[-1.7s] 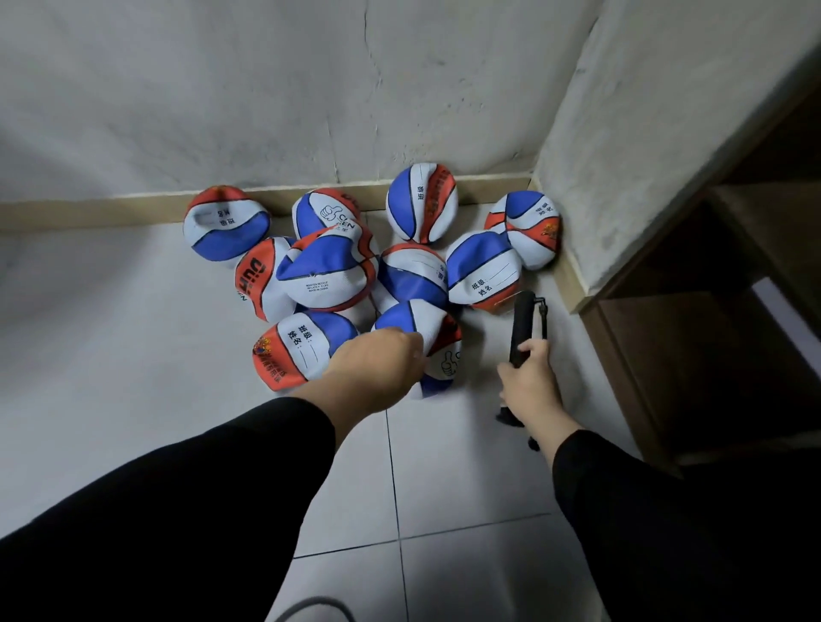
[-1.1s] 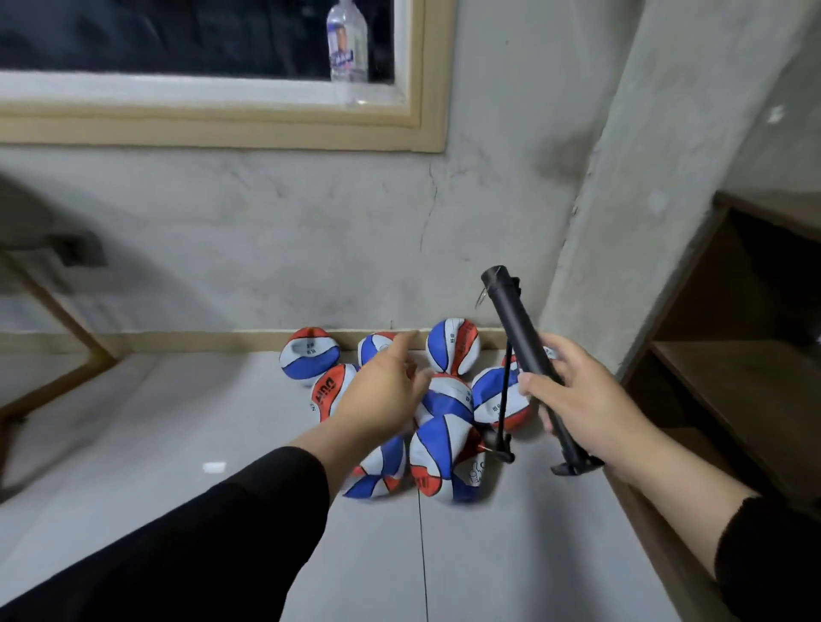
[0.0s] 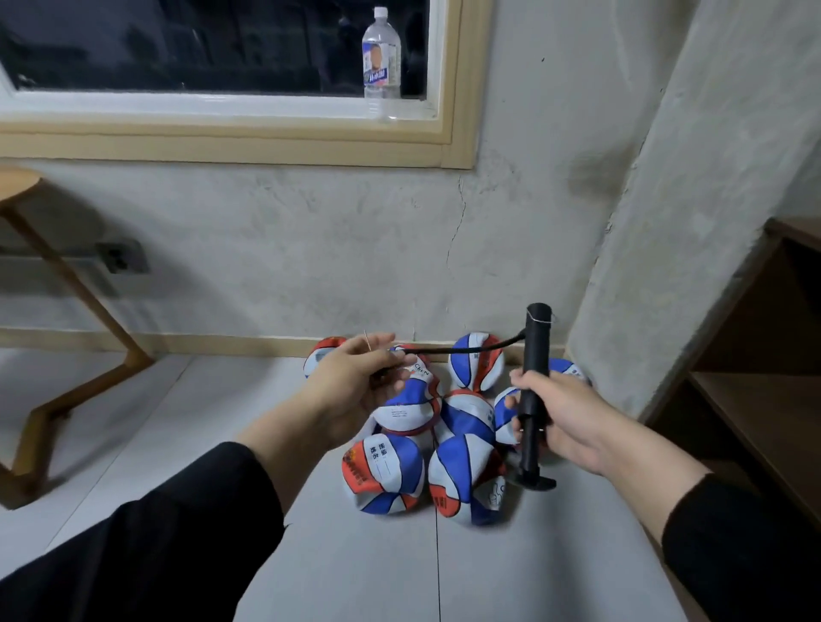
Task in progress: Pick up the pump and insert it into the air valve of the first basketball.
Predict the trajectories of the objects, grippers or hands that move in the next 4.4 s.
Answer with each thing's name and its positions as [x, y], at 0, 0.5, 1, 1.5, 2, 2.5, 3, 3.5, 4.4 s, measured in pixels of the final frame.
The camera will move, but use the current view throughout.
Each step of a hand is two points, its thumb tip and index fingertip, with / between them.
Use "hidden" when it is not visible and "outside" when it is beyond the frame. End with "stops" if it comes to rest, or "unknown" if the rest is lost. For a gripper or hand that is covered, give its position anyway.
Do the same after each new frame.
black hand pump with hose: [534, 391] [499, 411] [448, 532] [417, 498] [422, 498] [420, 490] [428, 477] [467, 496] [468, 482]
red, white and blue basketball: [384, 472] [384, 472] [384, 472] [384, 472] [384, 472] [381, 468] [376, 472] [391, 393] [434, 329]
left hand: [401, 358]/[400, 347] [410, 355]/[411, 370] [447, 365]/[443, 393] [389, 398]/[373, 416] [368, 399]/[364, 405] [385, 499]/[376, 469] [383, 454]/[367, 459] [385, 367]/[369, 389] [410, 341]/[412, 320]
right hand: [511, 383]/[512, 384] [484, 409]/[464, 378] [424, 419]/[422, 386] [420, 379]/[419, 410] [417, 362]/[425, 392] [421, 375]/[422, 386] [425, 361]/[426, 374] [444, 344]/[439, 366] [508, 290]/[480, 299]

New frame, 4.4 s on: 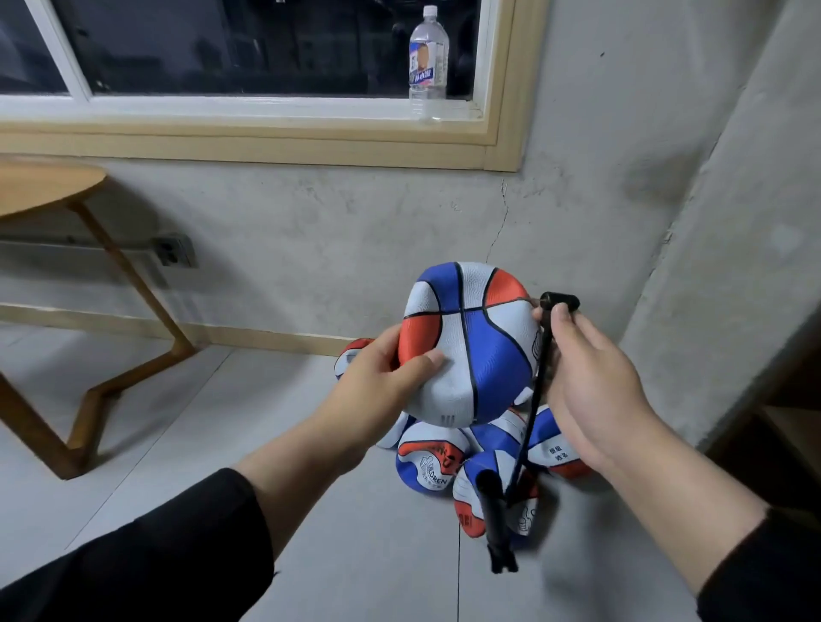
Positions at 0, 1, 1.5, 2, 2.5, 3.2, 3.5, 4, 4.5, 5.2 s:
black hand pump with hose: [495, 516] [505, 507] [479, 521] [495, 517] [507, 532] [542, 544] [525, 552] [521, 550] [509, 551] [466, 573]
red, white and blue basketball: [467, 342] [468, 345] [441, 362] [435, 366] [436, 364] [432, 360] [430, 364] [440, 391] [427, 388] [416, 396]
left hand: [440, 354]/[443, 331] [469, 387]/[429, 287] [462, 381]/[427, 298] [446, 371]/[391, 291] [448, 376]/[398, 289] [448, 371]/[400, 284] [454, 370]/[411, 286] [464, 387]/[433, 332] [445, 377]/[400, 385] [438, 372]/[395, 405]
right hand: [552, 305]/[520, 313] [546, 293]/[515, 307] [506, 320]/[477, 331] [503, 326]/[492, 339] [502, 329]/[490, 342] [498, 335]/[493, 355] [488, 343]/[494, 367] [486, 361]/[482, 368] [494, 352]/[488, 361] [475, 358]/[473, 373]

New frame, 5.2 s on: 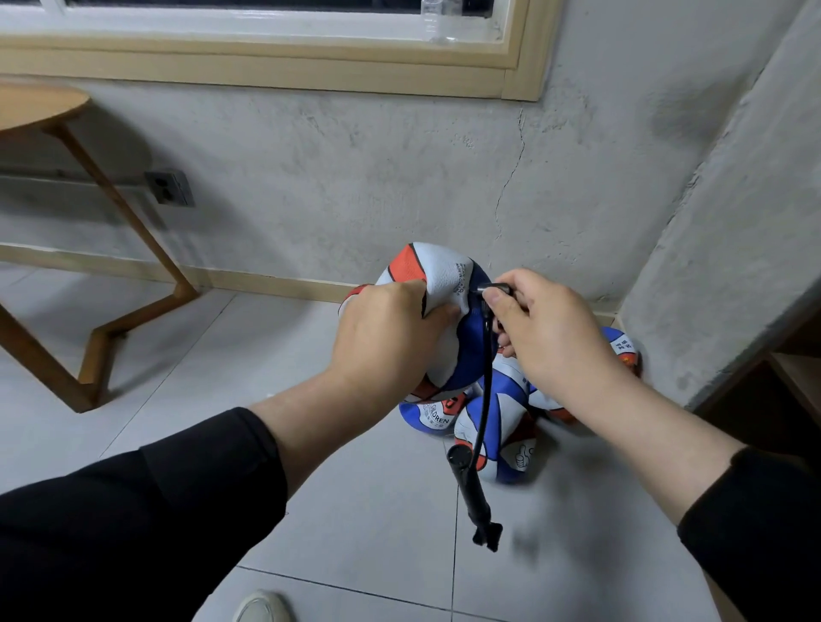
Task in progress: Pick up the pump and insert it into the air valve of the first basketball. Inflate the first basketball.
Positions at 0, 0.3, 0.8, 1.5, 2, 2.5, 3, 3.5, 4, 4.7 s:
black hand pump with hose: [472, 491] [486, 506] [464, 503] [468, 483] [477, 486] [460, 402] [449, 415] [478, 447] [438, 438] [406, 431]
red, white and blue basketball: [427, 321] [434, 329] [424, 335] [419, 339] [405, 344] [388, 300] [380, 311] [373, 420] [356, 413] [363, 431]
left hand: [450, 300]/[406, 330] [447, 314]/[426, 338] [470, 309]/[432, 265] [452, 305]/[424, 312] [432, 293]/[411, 315] [367, 251]/[371, 259] [363, 272]/[365, 283] [363, 394]/[359, 393] [374, 396]/[379, 402] [392, 394]/[404, 406]
right hand: [489, 288]/[485, 304] [478, 315]/[479, 326] [488, 301]/[490, 316] [489, 296]/[484, 310] [472, 295]/[469, 287] [455, 423]/[472, 367] [437, 415]/[442, 410] [465, 428]/[461, 440] [425, 430]/[432, 427] [445, 440]/[438, 457]

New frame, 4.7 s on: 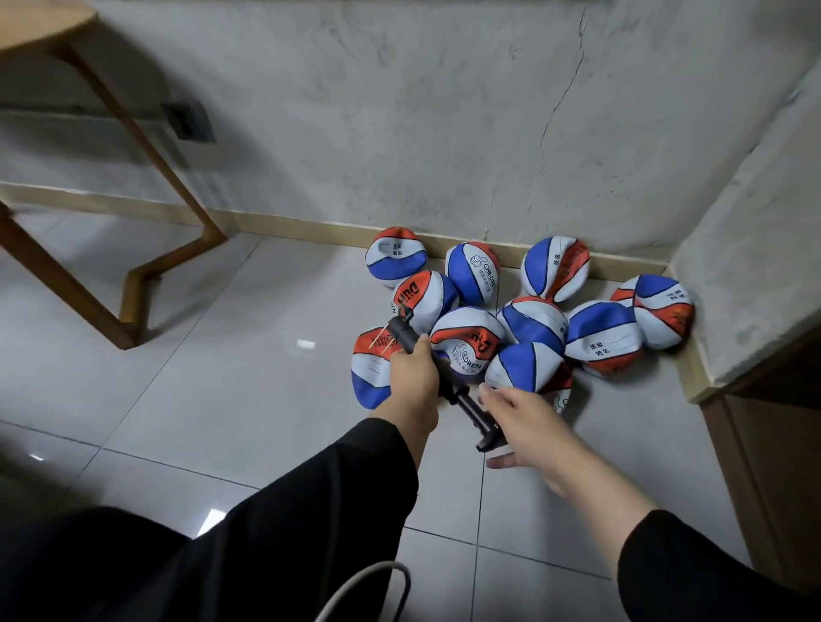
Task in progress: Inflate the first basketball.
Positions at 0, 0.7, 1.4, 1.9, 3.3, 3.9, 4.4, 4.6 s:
black hand pump with hose: [439, 375] [431, 376] [448, 384] [431, 370] [440, 353] [449, 363] [443, 367] [450, 370]
left hand: [424, 337]/[436, 350] [433, 344]/[431, 361] [440, 359]/[444, 364] [415, 333]/[423, 343] [427, 320]/[436, 329] [444, 332]/[454, 341] [434, 336]/[443, 346] [447, 343]/[456, 349]
right hand: [480, 385]/[472, 402] [499, 392]/[471, 417] [514, 383]/[481, 409] [524, 393]/[485, 420] [517, 362]/[483, 390] [511, 366]/[485, 402] stops

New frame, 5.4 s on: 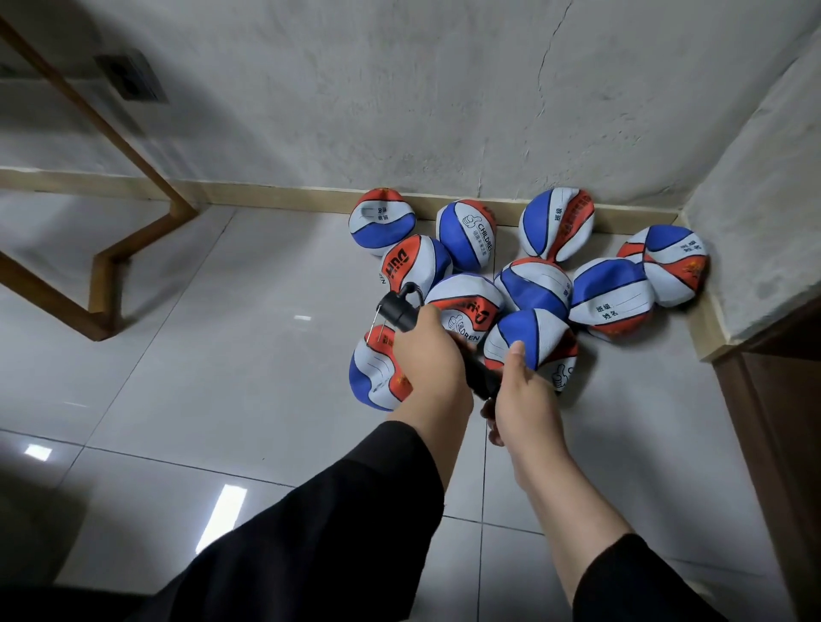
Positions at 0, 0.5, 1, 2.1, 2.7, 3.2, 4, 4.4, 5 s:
black hand pump with hose: [441, 348] [429, 344] [444, 341] [421, 333] [441, 344] [437, 342] [442, 338] [436, 333] [440, 329]
left hand: [438, 318]/[448, 327] [414, 302]/[426, 316] [431, 304]/[442, 315] [395, 291]/[405, 302] [427, 303]/[439, 317] [428, 305]/[437, 318] [432, 303]/[441, 314] [417, 289]/[429, 303] [435, 297]/[446, 307]
right hand: [516, 341]/[482, 382] [535, 355]/[499, 386] [527, 342]/[489, 374] [540, 346]/[506, 379] [523, 338]/[492, 375] [525, 340]/[492, 372] [525, 339]/[492, 366] [530, 342]/[495, 372] [514, 317]/[479, 359]

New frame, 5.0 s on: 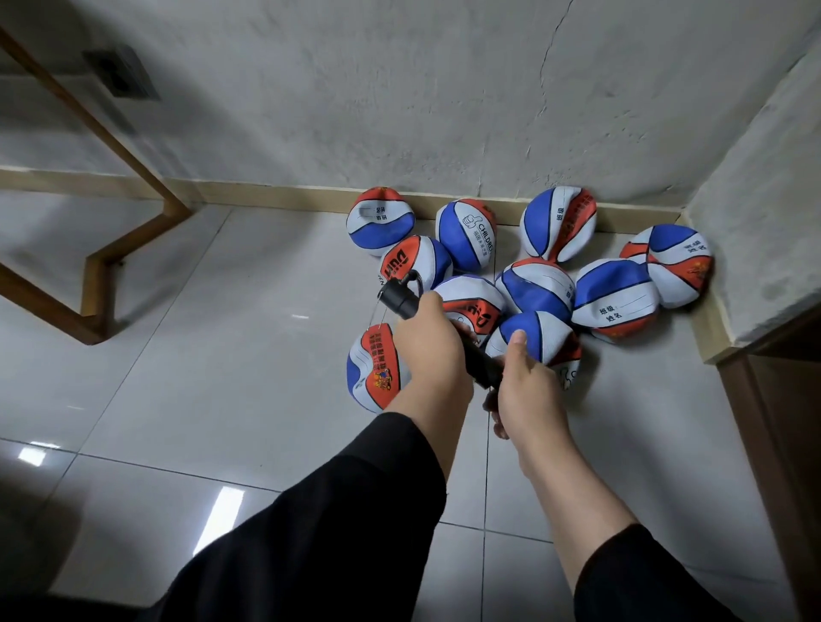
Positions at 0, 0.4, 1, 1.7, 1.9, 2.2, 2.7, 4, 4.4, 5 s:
black hand pump with hose: [443, 336] [424, 316] [434, 315] [446, 310] [428, 296] [448, 308] [419, 317] [451, 313] [437, 310] [432, 315]
left hand: [437, 303]/[448, 313] [406, 273]/[417, 286] [422, 274]/[431, 286] [435, 268]/[447, 281] [406, 251]/[416, 263] [443, 264]/[454, 285] [401, 271]/[412, 287] [446, 276]/[453, 289] [416, 262]/[424, 277] [410, 269]/[419, 280]
right hand: [520, 325]/[483, 366] [538, 325]/[499, 356] [536, 323]/[497, 351] [528, 311]/[490, 343] [541, 321]/[505, 346] [528, 317]/[490, 352] [519, 334]/[485, 366] [523, 310]/[487, 352] [533, 335]/[499, 367] [537, 331]/[501, 361]

